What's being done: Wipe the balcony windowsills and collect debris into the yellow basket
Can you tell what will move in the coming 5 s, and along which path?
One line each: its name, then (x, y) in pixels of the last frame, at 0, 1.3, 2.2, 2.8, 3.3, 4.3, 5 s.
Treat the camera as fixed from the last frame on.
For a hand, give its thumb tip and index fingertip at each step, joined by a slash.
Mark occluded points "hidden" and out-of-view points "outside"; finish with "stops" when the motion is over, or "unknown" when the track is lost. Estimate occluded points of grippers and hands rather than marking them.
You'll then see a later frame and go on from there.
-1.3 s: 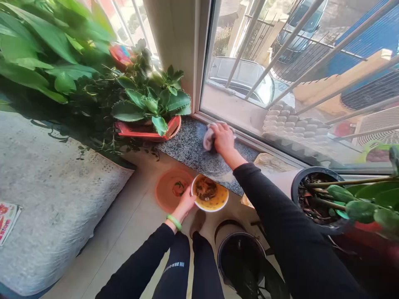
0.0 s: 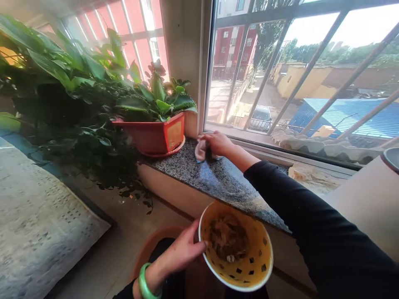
yellow plastic basket: (236, 248) (233, 241) (233, 241) (232, 241) (232, 240) stops
grey cleaning cloth: (203, 149) (268, 161) (246, 157) (232, 154) (225, 152) (243, 162) (221, 164)
left hand: (209, 243)/(212, 216) (212, 243)/(212, 215) (212, 242)/(214, 217) (211, 242)/(214, 218) (211, 239)/(214, 217) (211, 235)/(211, 216) (210, 234)/(209, 216)
right hand: (209, 143)/(199, 139) (268, 159)/(265, 147) unknown

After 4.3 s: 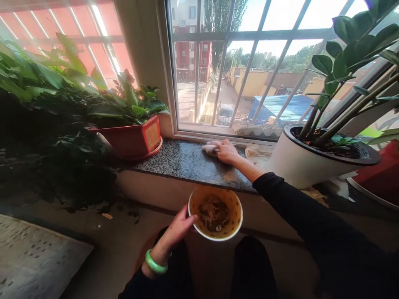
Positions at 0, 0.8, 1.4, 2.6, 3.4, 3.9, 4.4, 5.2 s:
grey cleaning cloth: (213, 150) (197, 154) (232, 167) (247, 160) (223, 168) stops
right hand: (216, 152)/(210, 144) (197, 153)/(192, 143) (237, 165)/(220, 157) (244, 151)/(239, 138) (258, 173)/(260, 169) (243, 184)/(244, 176) (237, 188)/(238, 181) (222, 194)/(228, 201)

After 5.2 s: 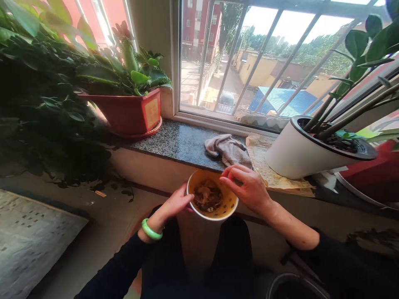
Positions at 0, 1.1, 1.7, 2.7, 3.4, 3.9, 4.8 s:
grey cleaning cloth: (228, 150) (226, 145) (215, 186) (237, 163) (248, 147) (226, 156) (227, 153)
right hand: (222, 178)/(227, 184) (224, 143)/(222, 131) (221, 188)/(208, 175) (239, 142)/(244, 143) (243, 137)/(249, 127) (232, 159)/(221, 150) (228, 160)/(220, 152)

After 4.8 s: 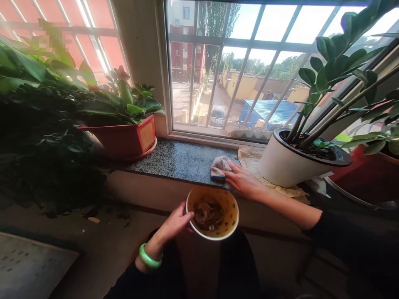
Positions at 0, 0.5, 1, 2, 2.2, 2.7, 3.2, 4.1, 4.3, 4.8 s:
grey cleaning cloth: (220, 169) (216, 163) (213, 150) (220, 158) (206, 148) (211, 156) (207, 165) (201, 170) (199, 172) (193, 166)
right hand: (223, 174)/(215, 166) (224, 175)/(215, 170) (215, 159)/(210, 155) (215, 157)/(211, 155) (211, 154)/(208, 153) (208, 155)/(205, 155) (210, 168)/(203, 167) unknown

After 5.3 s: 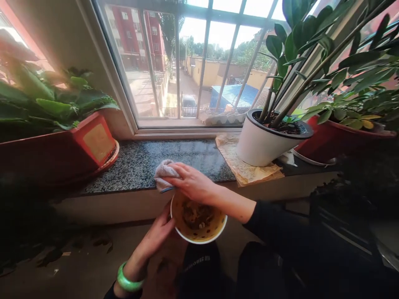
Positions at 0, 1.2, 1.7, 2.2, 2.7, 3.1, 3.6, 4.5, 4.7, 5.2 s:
yellow plastic basket: (199, 217) (207, 210) (209, 209) (214, 209) (216, 210) (234, 223) (276, 225) (278, 217) (274, 216) (275, 212)
grey cleaning cloth: (166, 176) (221, 179) (196, 142) (192, 147) (191, 156) (284, 222) (312, 223) (308, 212) (302, 208) (304, 206)
white pot with tall green plant: (269, 140) (269, 140) (269, 140) (269, 140) (269, 140) (269, 140) (269, 140) (275, 139) (274, 139) (260, 137)
left hand: (179, 214)/(181, 197) (193, 210)/(191, 195) (195, 208)/(194, 196) (200, 208)/(198, 193) (201, 209)/(199, 194) (218, 220)/(215, 206) (258, 218)/(253, 199) (262, 138)/(265, 125) (263, 135)/(262, 128) (250, 133)/(247, 128)
right hand: (179, 186)/(163, 179) (223, 183)/(209, 170) (193, 143)/(195, 137) (190, 152)/(188, 146) (197, 159)/(190, 154) (288, 192)/(269, 186) (301, 218)/(301, 203) (301, 206)/(293, 197) (296, 205)/(289, 194) (298, 202)/(292, 191)

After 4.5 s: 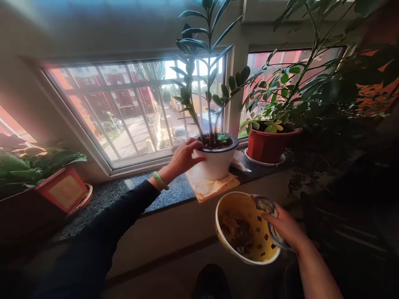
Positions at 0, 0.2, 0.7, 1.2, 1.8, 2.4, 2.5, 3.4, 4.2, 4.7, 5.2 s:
yellow plastic basket: (247, 228) (245, 229) (243, 224) (242, 226) (241, 227) (240, 227) (240, 227) (232, 223) (241, 224) (239, 225) (236, 226)
grey cleaning cloth: (271, 216) (266, 214) (264, 211) (262, 210) (261, 213) (259, 214) (259, 214) (252, 209) (261, 211) (257, 212) (253, 213)
white pot with tall green plant: (216, 156) (216, 156) (205, 158) (205, 160) (205, 160) (205, 160) (205, 160) (202, 155) (158, 167) (155, 171) (155, 171)
stained paper sheet: (212, 182) (212, 182) (212, 182) (212, 182) (212, 182) (217, 179) (216, 178) (210, 176) (166, 187) stops
left hand: (204, 158)/(203, 148) (204, 156)/(202, 151) (193, 157)/(190, 153) (187, 155)/(183, 149) (198, 184)/(191, 178) (198, 186)/(202, 187) (197, 186)/(201, 187) (187, 178)/(193, 181) (136, 180)/(142, 182) (144, 211)/(146, 201) (141, 206)/(151, 204)
right hand: (261, 211)/(258, 203) (258, 211)/(254, 202) (256, 208)/(253, 198) (255, 208)/(251, 198) (253, 208)/(250, 199) (252, 210)/(249, 201) (252, 210)/(249, 201) (245, 206)/(242, 197) (253, 206)/(251, 202) unknown

